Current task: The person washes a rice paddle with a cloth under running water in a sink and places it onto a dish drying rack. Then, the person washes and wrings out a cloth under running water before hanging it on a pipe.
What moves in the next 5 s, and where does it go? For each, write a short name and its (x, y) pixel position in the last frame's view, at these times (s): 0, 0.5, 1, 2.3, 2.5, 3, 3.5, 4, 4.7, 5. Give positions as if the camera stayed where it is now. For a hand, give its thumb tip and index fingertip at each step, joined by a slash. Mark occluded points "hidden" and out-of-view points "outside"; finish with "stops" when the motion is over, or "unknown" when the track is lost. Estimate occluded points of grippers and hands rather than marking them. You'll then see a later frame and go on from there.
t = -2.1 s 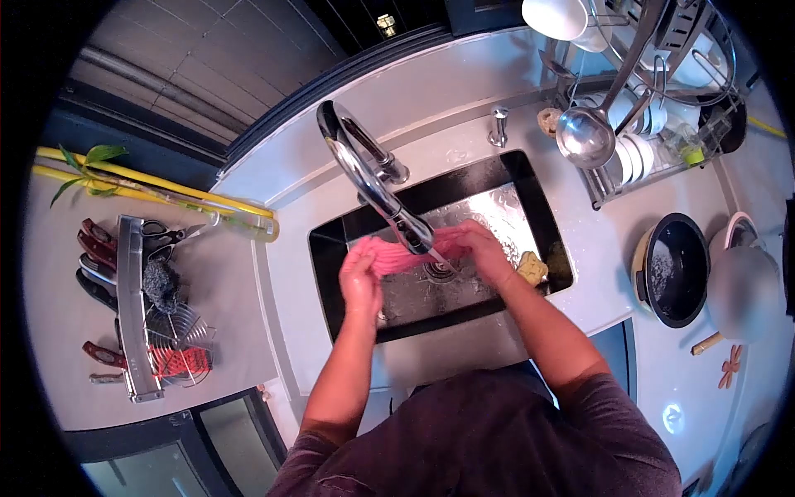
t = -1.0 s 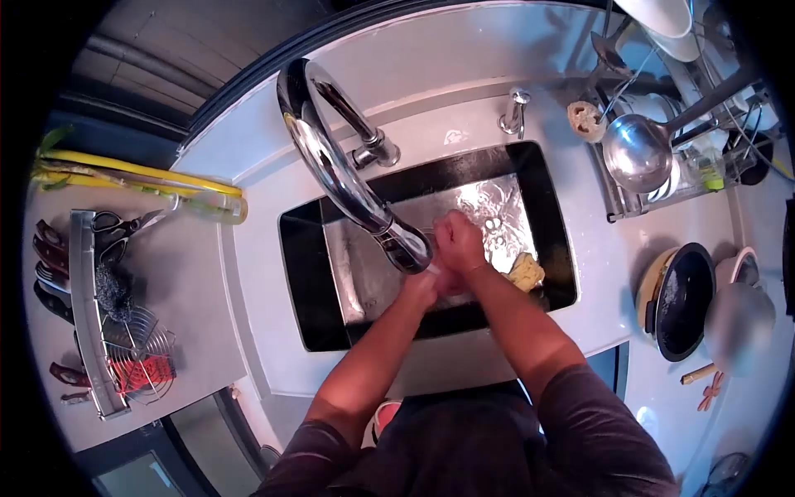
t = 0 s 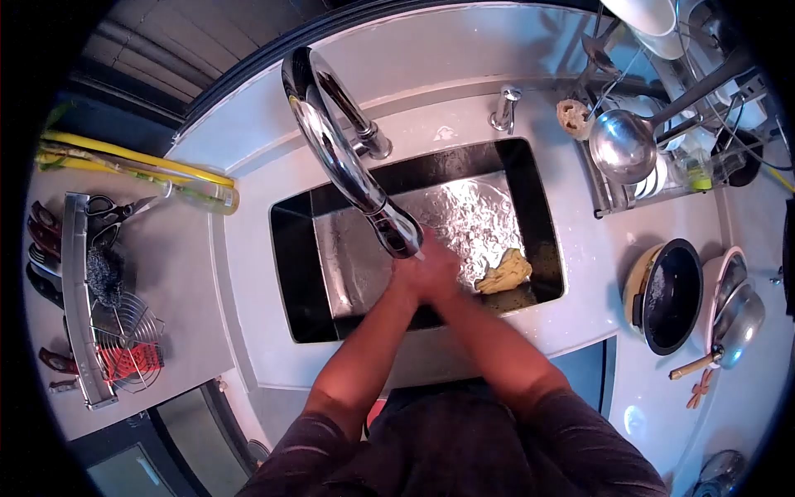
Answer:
pink cloth with holes: (429, 248) (451, 279) (447, 271) (421, 278) (434, 257) (437, 260) (433, 280) (442, 253) (428, 276) (435, 271)
left hand: (417, 240)/(428, 235) (423, 241)/(432, 240) (422, 249)/(432, 239) (411, 242)/(421, 240) (400, 244)/(403, 240) (416, 250)/(421, 247) (427, 257)/(432, 255) (434, 256)/(432, 248) (414, 225)/(430, 225) (441, 240)/(442, 232)
right hand: (409, 249)/(416, 253) (403, 277)/(411, 271) (417, 252)/(422, 260) (411, 234)/(418, 234) (458, 224)/(447, 226) (448, 223)/(453, 224) (431, 222)/(437, 230) (451, 260)/(450, 236) (413, 222)/(418, 224) (441, 209)/(425, 215)

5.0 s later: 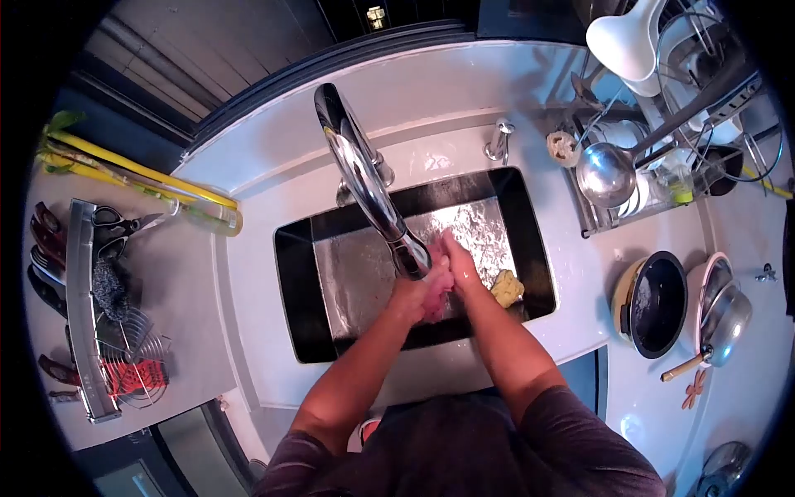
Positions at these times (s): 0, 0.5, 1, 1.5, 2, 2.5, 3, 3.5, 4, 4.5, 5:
pink cloth with holes: (436, 292) (417, 291) (441, 279) (426, 294) (367, 308) (340, 310) (335, 306) (359, 290) (335, 327) (263, 455) (312, 296)
left hand: (443, 263)/(442, 256) (404, 261)/(415, 259) (408, 269)/(416, 263) (416, 273)/(419, 270) (392, 322)/(386, 314) (314, 280)/(317, 271) (317, 264)/(327, 265) (359, 261)/(359, 264) (297, 284)/(310, 287) (191, 405)/(205, 418) (314, 273)/(323, 252)
right hand: (441, 235)/(426, 240) (422, 275)/(419, 272) (458, 245)/(449, 245) (429, 252)/(436, 250) (394, 273)/(379, 296) (362, 327)/(341, 312) (328, 316)/(329, 316) (350, 309)/(357, 300) (338, 331)/(344, 308) (257, 453)/(245, 437) (311, 313)/(319, 307)

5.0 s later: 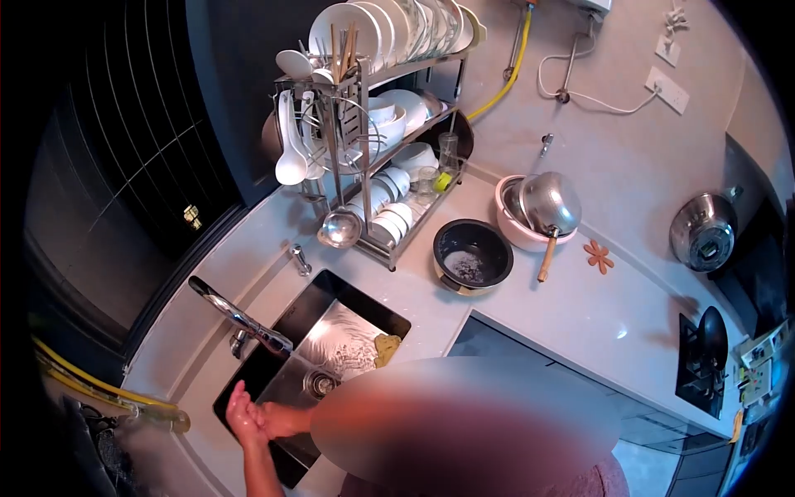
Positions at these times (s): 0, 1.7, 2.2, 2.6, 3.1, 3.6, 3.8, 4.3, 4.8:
pink cloth with holes: (253, 416) hidden hidden hidden (281, 465) (273, 479) (269, 475) (276, 435) (299, 404)

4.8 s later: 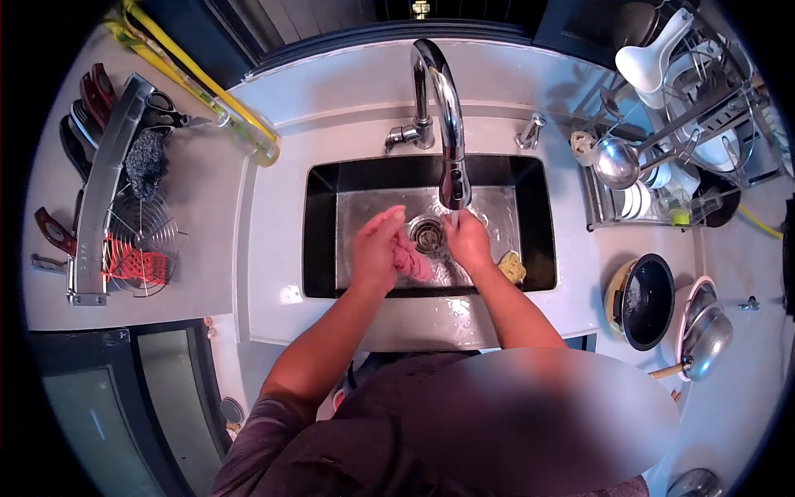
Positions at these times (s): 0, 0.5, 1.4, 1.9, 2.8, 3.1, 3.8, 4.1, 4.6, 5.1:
pink cloth with holes: (409, 258) (467, 242) (413, 264) (373, 238) (400, 254) (505, 355) (629, 456) (629, 470) (615, 470) (625, 448)
left hand: (400, 215)/(405, 210) (478, 195)/(482, 200) (382, 173)/(402, 189) (379, 190)/(390, 181) (374, 267)/(379, 253) (504, 352)/(509, 329) (622, 459)/(634, 441) (639, 453)/(639, 447) (639, 456)/(645, 449) (621, 407)/(624, 412)
right hand: (443, 223)/(450, 220) (458, 249)/(454, 248) (413, 236)/(389, 250) (367, 257)/(379, 256) (400, 297)/(417, 272) (532, 357)/(521, 346) (631, 467)/(641, 454) (632, 483)/(635, 478) (609, 488)/(612, 483) (620, 469)/(623, 462)

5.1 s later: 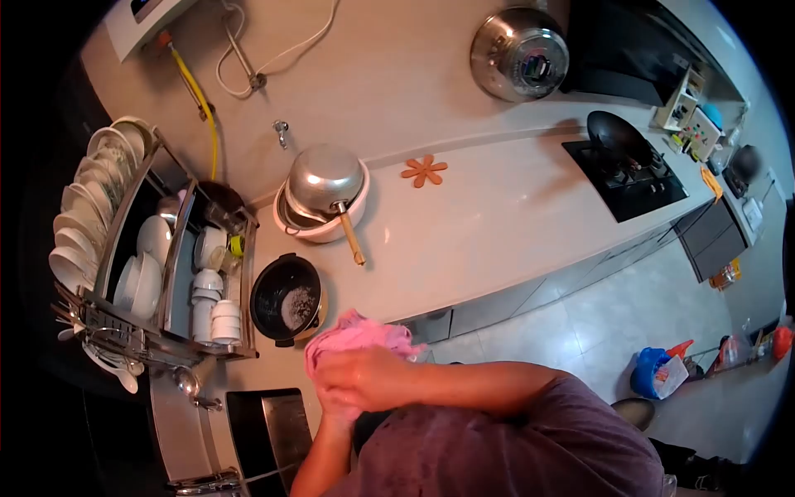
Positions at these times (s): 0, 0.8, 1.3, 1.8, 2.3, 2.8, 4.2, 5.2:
pink cloth with holes: (358, 340) (454, 323) (580, 263) (484, 224) (316, 184) (260, 113) (261, 123) (269, 115)
left hand: (319, 364)/(335, 345) (440, 329)/(430, 316) (561, 285)/(568, 274) (469, 226)/(470, 208) (290, 174)/(278, 158) (214, 107)/(213, 102) (243, 148)/(245, 142) (262, 116)/(268, 120)
right hand: (332, 391)/(328, 384) (470, 305)/(463, 310) (601, 259)/(596, 248) (517, 219)/(521, 216) (345, 146)/(350, 141) (279, 69)/(293, 69) (277, 93)/(284, 94) (371, 145)/(377, 146)

